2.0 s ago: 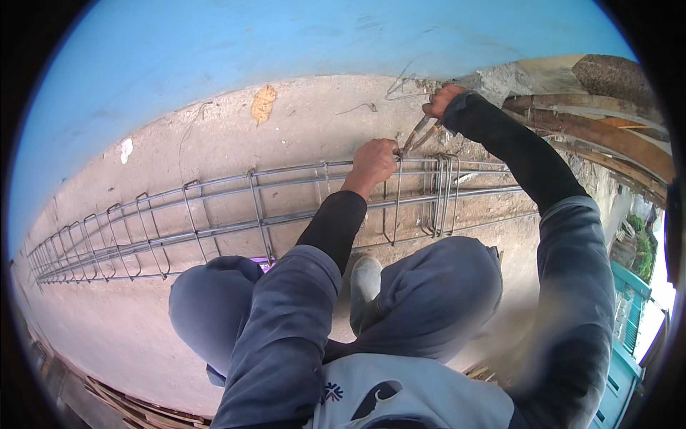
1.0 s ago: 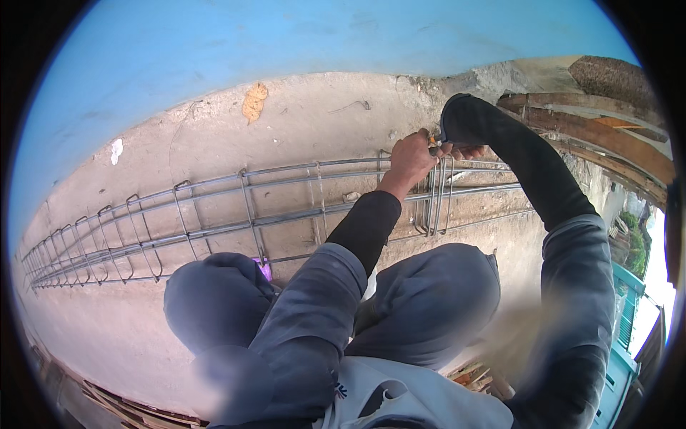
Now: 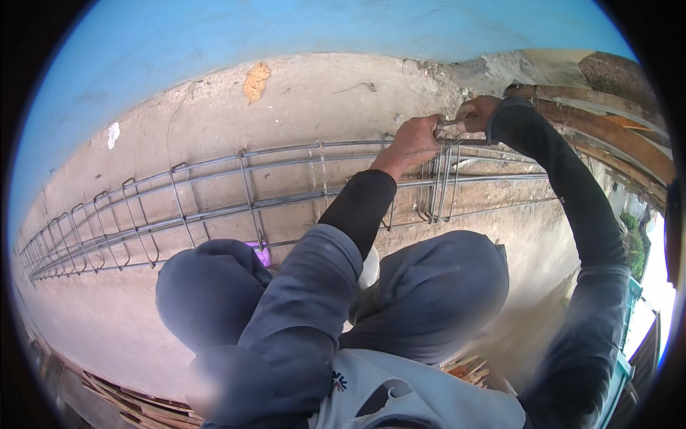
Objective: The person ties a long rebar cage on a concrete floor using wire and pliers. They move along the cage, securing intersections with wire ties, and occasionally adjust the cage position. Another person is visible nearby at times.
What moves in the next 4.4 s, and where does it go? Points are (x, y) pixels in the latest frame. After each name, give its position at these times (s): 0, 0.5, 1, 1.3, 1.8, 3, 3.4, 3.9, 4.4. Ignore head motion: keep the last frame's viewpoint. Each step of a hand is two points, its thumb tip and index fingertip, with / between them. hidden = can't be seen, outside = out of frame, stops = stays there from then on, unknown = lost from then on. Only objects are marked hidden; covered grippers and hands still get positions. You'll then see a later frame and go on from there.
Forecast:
steel pliers: (454, 131) (455, 136) (451, 133) (462, 161) (431, 209) (344, 261) stops
thin tie wire: hidden hidden hidden hidden (394, 196) (384, 215) (384, 223) (385, 199) (376, 189)
left hand: (440, 143)/(438, 129) (447, 149)/(441, 129) (444, 139)/(447, 124) (453, 155)/(449, 146) (413, 209)/(412, 198) (381, 220)/(363, 214) (395, 210)/(383, 201) (399, 173)/(401, 166) (396, 164)/(397, 157)
right hand: (466, 129)/(463, 119) (475, 149)/(481, 140) (463, 130)/(464, 127) (456, 165)/(463, 168) (445, 230)/(426, 210) (388, 221)/(383, 210) (392, 231)/(380, 229) (390, 206)/(385, 202) (377, 190)/(374, 185)

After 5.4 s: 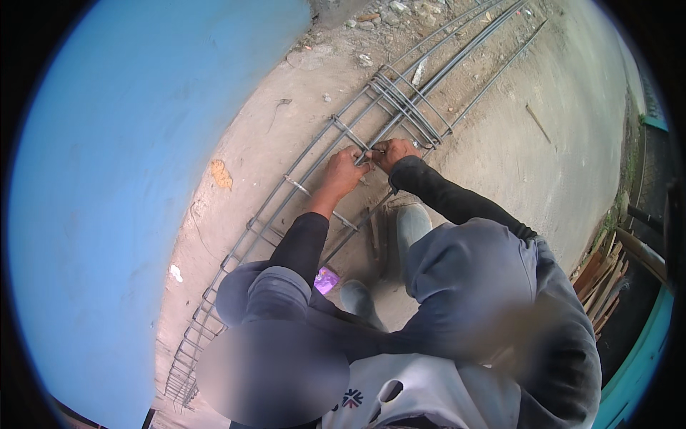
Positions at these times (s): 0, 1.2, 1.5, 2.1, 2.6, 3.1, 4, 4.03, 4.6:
steel pliers: (379, 236) (379, 236) (379, 236) (379, 236) (379, 236) (379, 236) (373, 229) (373, 228) (369, 224)
thin tie wire: (368, 157) (365, 158) (371, 164) (357, 164) (352, 155) (354, 166) (375, 160) stops
left hand: (366, 164)/(358, 157) (370, 159)/(367, 146) (375, 162)/(379, 147) (370, 162)/(356, 145) (374, 157)/(360, 147) (354, 151)/(345, 138) (327, 137)/(333, 112) (328, 136)/(334, 111) (332, 132)/(339, 112)
right hand: (370, 155)/(376, 151) (377, 155)/(378, 150) (393, 162)/(393, 160) (406, 161)/(395, 153) (392, 142)/(387, 134) (399, 141)/(394, 151) (386, 240)/(381, 239) (387, 240)/(382, 239) (388, 232)/(380, 226)

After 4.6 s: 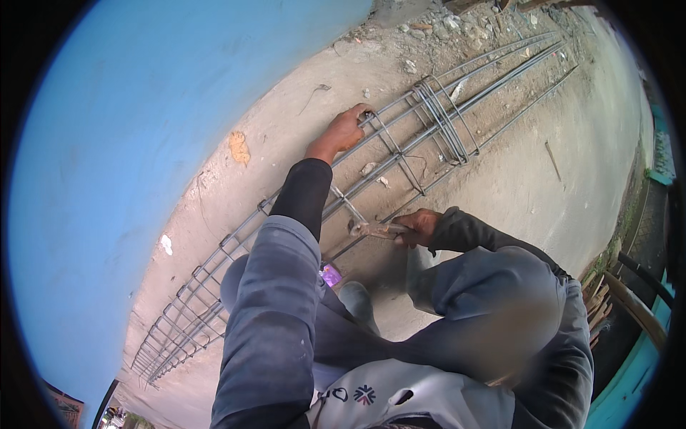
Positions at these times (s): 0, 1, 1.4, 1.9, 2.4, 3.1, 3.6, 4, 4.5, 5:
steel pliers: (377, 230) (387, 148) (394, 141) (384, 143) (399, 131) (396, 129) (392, 148) (382, 96) (365, 103) (353, 98)
right hand: (398, 239)/(390, 233) (395, 156)/(394, 165) (402, 142)/(397, 150) (397, 152)/(395, 162) (418, 145)/(419, 140) (419, 133)/(405, 119) (445, 135)/(414, 130) (435, 86)/(403, 80) (402, 88)/(384, 89) (383, 65)/(359, 64)

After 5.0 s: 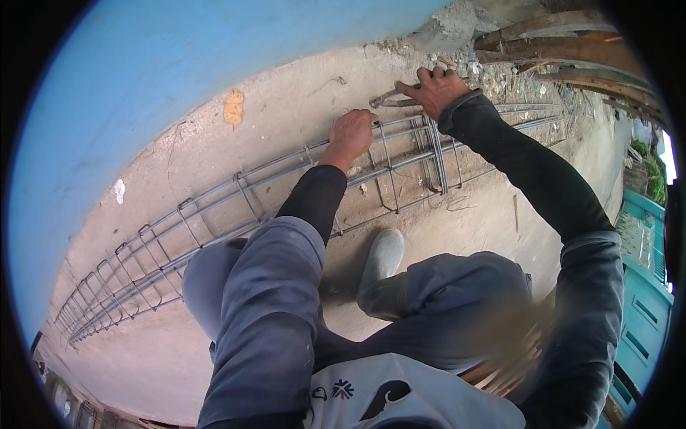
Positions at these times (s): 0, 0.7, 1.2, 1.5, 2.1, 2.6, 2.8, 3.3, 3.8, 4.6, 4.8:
steel pliers: (399, 99) (423, 163) (424, 163) (428, 166) (438, 186) (448, 181) (427, 180) (429, 177) (434, 187) (435, 197) (440, 198)
left hand: (364, 127)/(376, 118) (379, 136)/(383, 121) (376, 137)/(382, 120) (374, 128)/(368, 116) (412, 165)/(428, 167) (421, 159)/(431, 165) (395, 154)/(415, 159) (406, 156)/(412, 167) (408, 156)/(421, 163) (412, 163)/(417, 173) (427, 172)/(422, 180)
right hand: (426, 81)/(404, 70) (458, 174)/(432, 154) (427, 167)/(419, 156) (438, 180)/(418, 162) (438, 187)/(443, 198) (468, 200)/(465, 177) (451, 209)/(452, 195) (438, 191)/(445, 175) (447, 204)/(448, 210) (438, 215)/(447, 223) (446, 220)/(444, 228)

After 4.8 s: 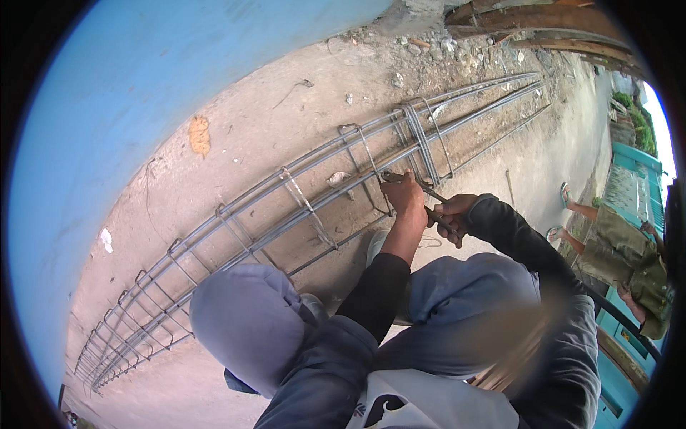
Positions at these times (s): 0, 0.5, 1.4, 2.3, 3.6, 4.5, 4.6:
steel pliers: (423, 194) (426, 174) (328, 270) outside outside outside outside
left hand: (406, 168)/(402, 177) (407, 156)/(404, 162) (290, 240)/(295, 236) outside outside outside outside
right hand: (434, 218)/(433, 224) (451, 193)/(437, 184) (374, 312)/(357, 295) (549, 321)/(535, 304) (511, 393)/(506, 370) (512, 377)/(521, 358) (516, 383)/(530, 363)

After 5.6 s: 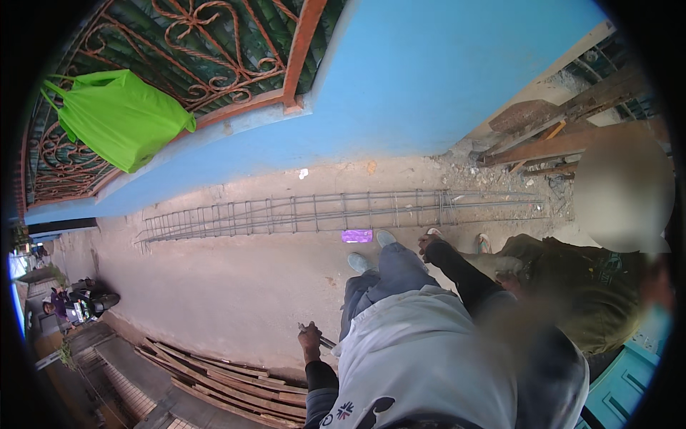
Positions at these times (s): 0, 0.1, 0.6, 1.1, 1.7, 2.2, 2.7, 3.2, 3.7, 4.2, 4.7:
steel pliers: (319, 338) (322, 340) (351, 335) (309, 325) (247, 312) (215, 331) (199, 332) (157, 328) (150, 300) (174, 258) (195, 247)
long rebar cage: (284, 213) (284, 213) (284, 213) (284, 213) (284, 213) (284, 213) (284, 213) (284, 213) (284, 213) (284, 213) (250, 233)
left hand: (312, 323)/(316, 330) (320, 324)/(322, 330) (347, 324)/(353, 329) (303, 316)/(310, 320) (237, 302)/(246, 306) (200, 324)/(209, 325) (190, 324)/(196, 326) (153, 313)/(156, 317) (149, 287)/(151, 290) (173, 249)/(175, 250) (191, 241)/(194, 240)
right hand: (414, 245)/(414, 242) (402, 230)/(400, 226) (288, 86)/(289, 90) (303, 53)/(313, 59) (327, 58)/(333, 58) (265, 178)/(269, 179) (224, 215)/(230, 213) (208, 270)/(214, 272) (206, 262)/(210, 265) (234, 261)/(236, 256) (264, 246)/(262, 242)

